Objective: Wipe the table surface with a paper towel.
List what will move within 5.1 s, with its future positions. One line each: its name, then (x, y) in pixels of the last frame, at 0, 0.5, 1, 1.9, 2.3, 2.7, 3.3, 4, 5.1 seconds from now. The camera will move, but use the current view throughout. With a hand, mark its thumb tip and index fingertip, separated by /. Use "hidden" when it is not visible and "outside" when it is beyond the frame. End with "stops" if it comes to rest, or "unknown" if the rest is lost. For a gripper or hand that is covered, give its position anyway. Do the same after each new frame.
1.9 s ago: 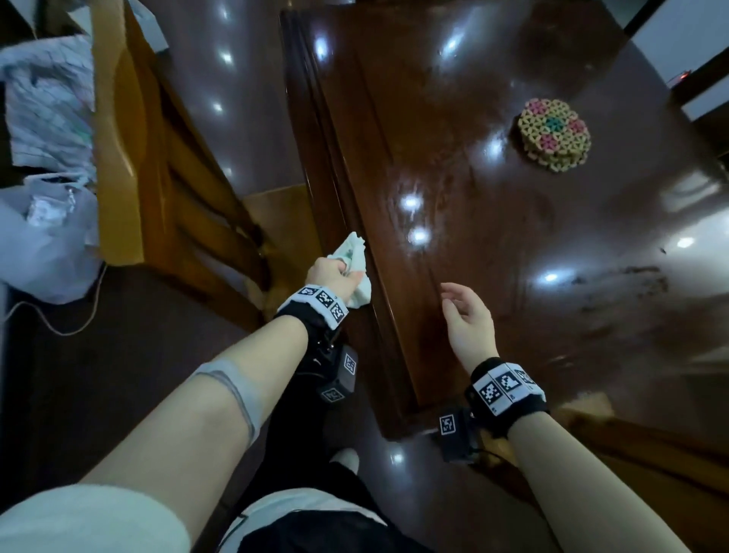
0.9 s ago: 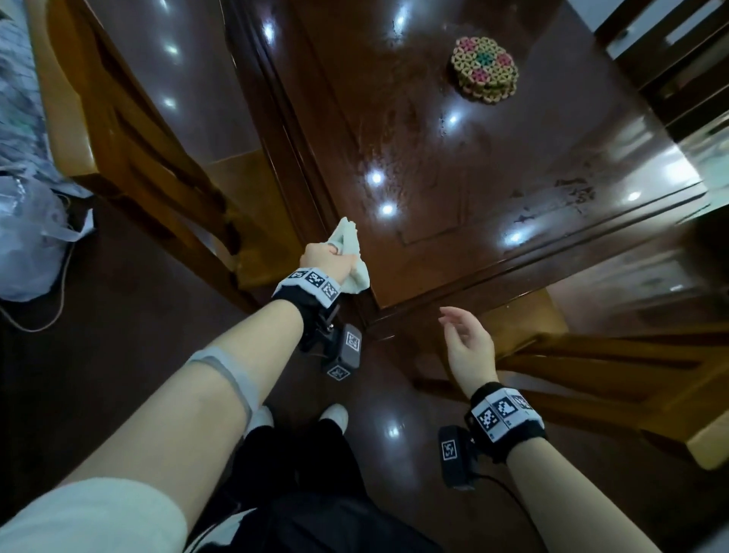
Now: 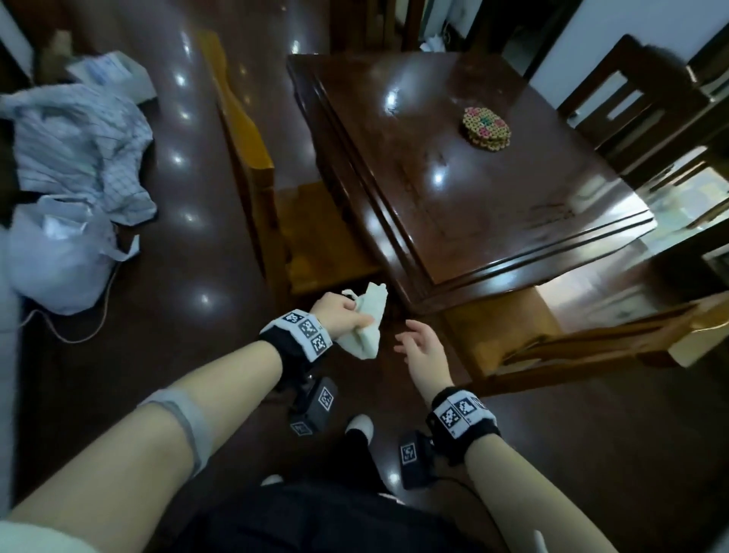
white paper towel: (364, 322) (214, 276) (96, 150) (149, 24) (216, 1) (270, 19) (356, 52) (437, 108) (489, 113)
left hand: (371, 319)/(354, 324) (218, 273)/(208, 284) (105, 150)/(88, 159) (144, 23)/(152, 28) outside/(216, 1) (268, 16)/(268, 20) (348, 33)/(347, 45) (415, 58)/(417, 60) (449, 60)/(449, 60)
right hand: (405, 335)/(402, 321) (228, 273)/(238, 267) (91, 135)/(118, 144) (137, 10)/(167, 24) outside/(233, 6) (273, 19)/(281, 21) (346, 46)/(360, 59) (429, 102)/(442, 110) (482, 108)/(494, 115)

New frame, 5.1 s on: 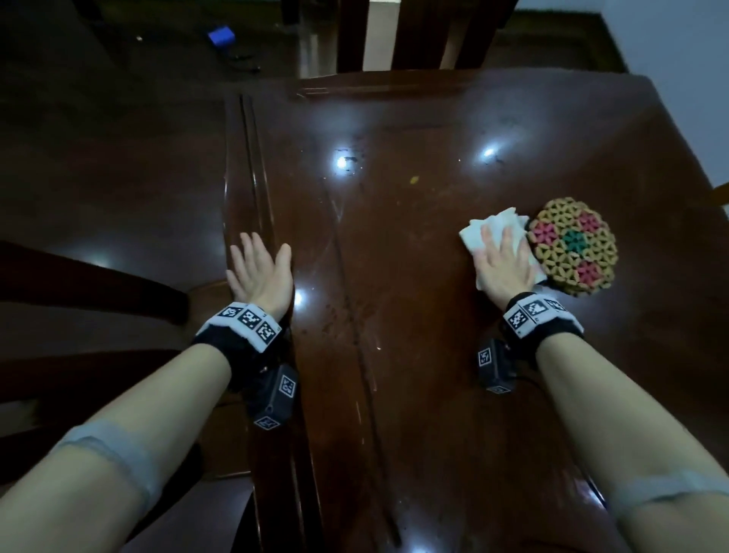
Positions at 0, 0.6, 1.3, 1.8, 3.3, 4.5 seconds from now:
white paper towel: (499, 243) (442, 233) (333, 213) (405, 322) (451, 444) (280, 254)
left hand: (282, 247)/(252, 232) (244, 223)/(221, 205) (249, 209)/(231, 202) (254, 233)/(227, 217) (229, 356)/(209, 326) (243, 284)/(243, 270)
right hand: (477, 249)/(482, 226) (428, 253)/(424, 234) (334, 235)/(313, 214) (405, 351)/(384, 325) (448, 466)/(449, 428) (265, 288)/(271, 274)

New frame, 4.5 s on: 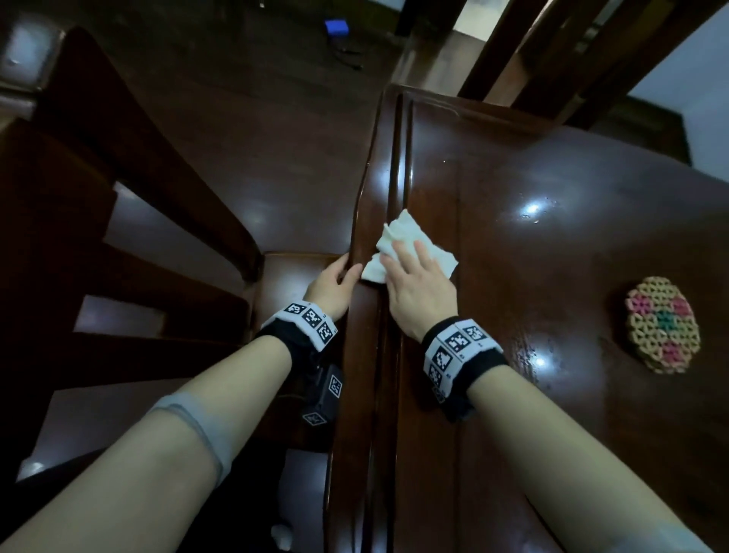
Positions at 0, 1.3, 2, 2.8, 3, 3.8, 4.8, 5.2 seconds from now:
white paper towel: (408, 250) outside outside outside outside outside outside outside
left hand: (358, 265)/(354, 252) outside/(434, 513) (431, 447)/(418, 397) (389, 544)/(383, 483) outside/(356, 544) outside outside outside
right hand: (390, 277)/(385, 264) outside outside outside outside outside outside outside

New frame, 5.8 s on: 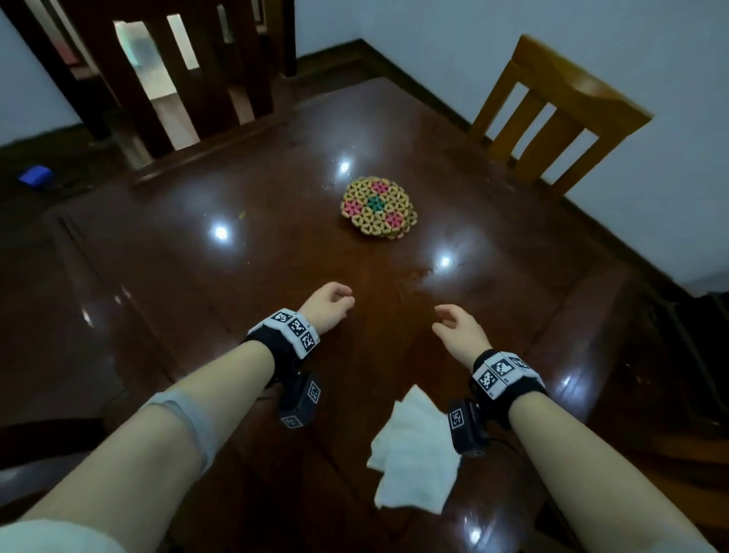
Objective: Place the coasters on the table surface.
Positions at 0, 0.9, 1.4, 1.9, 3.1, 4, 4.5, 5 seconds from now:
woven coaster with green center: (377, 204) (377, 218) (386, 271) (359, 366) (300, 363) (256, 358) (254, 367) (250, 367)
woven coaster with pink center: hidden hidden hidden hidden (155, 348) (135, 339) (163, 345) (322, 377)
left hand: (354, 297)/(353, 291) (371, 204)/(347, 193) (380, 264)/(352, 248) (334, 353)/(347, 363) (97, 353)/(107, 364) (64, 330)/(98, 341) (100, 333)/(117, 345) (301, 355)/(283, 345)
right hand: (435, 323)/(434, 307) (388, 211)/(417, 215) (391, 261)/(414, 257) (374, 373)/(377, 358) (310, 353)/(324, 340) (251, 389)/(258, 344) (252, 374)/(259, 346) (341, 373)/(368, 359)

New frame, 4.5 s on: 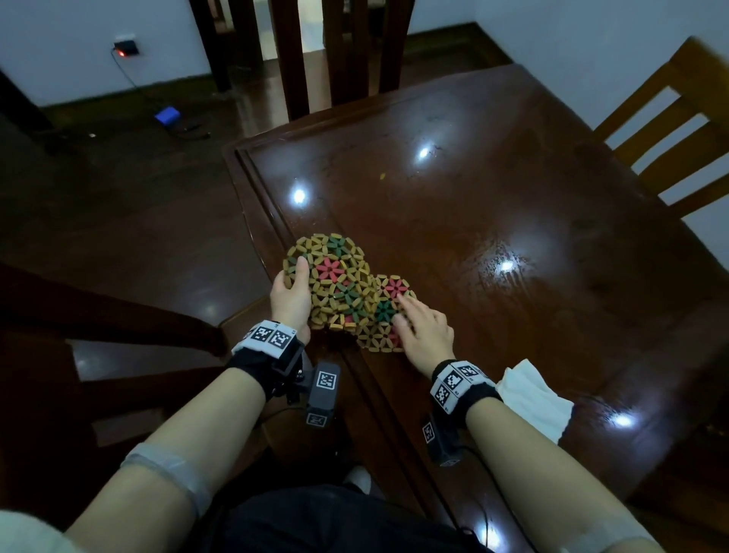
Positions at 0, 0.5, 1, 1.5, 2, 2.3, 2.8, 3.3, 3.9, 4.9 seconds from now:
woven coaster with pink center: (328, 274) (456, 328) (581, 383) (637, 410) (609, 383) (618, 379) (626, 381) stops
woven coaster with pink center: hidden hidden (563, 405) (596, 408) (582, 399) (583, 409) (577, 438) outside outside outside
woven coaster with green center: hidden hidden hidden hidden hidden hidden hidden (554, 532) outside outside
left hand: (303, 250)/(284, 267) (454, 305)/(423, 296) (542, 347)/(531, 350) (561, 357)/(548, 364) (550, 355)/(526, 352) (548, 363)/(529, 360) (539, 385)/(523, 383) (584, 526)/(562, 507) outside outside
right hand: (394, 315)/(397, 294) (485, 329)/(504, 324) (634, 407)/(632, 403) (685, 427)/(688, 426) (611, 428)/(619, 398) (616, 420)/(623, 393) (638, 431)/(650, 403) outside/(606, 537) outside outside

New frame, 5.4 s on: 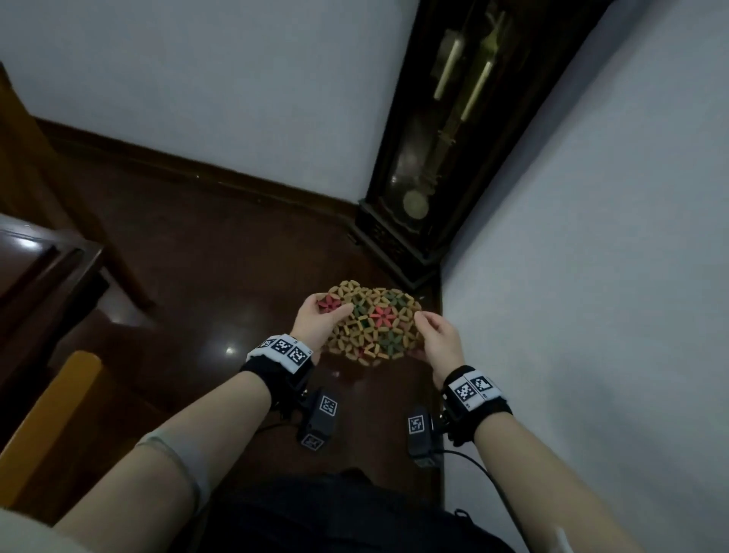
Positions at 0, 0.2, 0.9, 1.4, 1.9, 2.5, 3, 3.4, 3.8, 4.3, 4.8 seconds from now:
woven coaster with pink center: (383, 318) (339, 260) (155, 183) outside outside outside outside stops
woven coaster with green center: (345, 312) (306, 261) (125, 194) outside outside outside outside outside (58, 172) (133, 117) (96, 58)
left hand: (352, 299)/(339, 298) (309, 254)/(295, 250) (101, 189)/(99, 194) outside outside outside outside outside (19, 165)/(14, 180) (118, 111)/(116, 109) (82, 53)/(78, 62)
right hand: (414, 314)/(409, 313) (367, 257)/(361, 248) (178, 168)/(160, 154) outside outside outside outside outside (27, 151)/(25, 160) (113, 109)/(107, 114) (94, 42)/(84, 46)

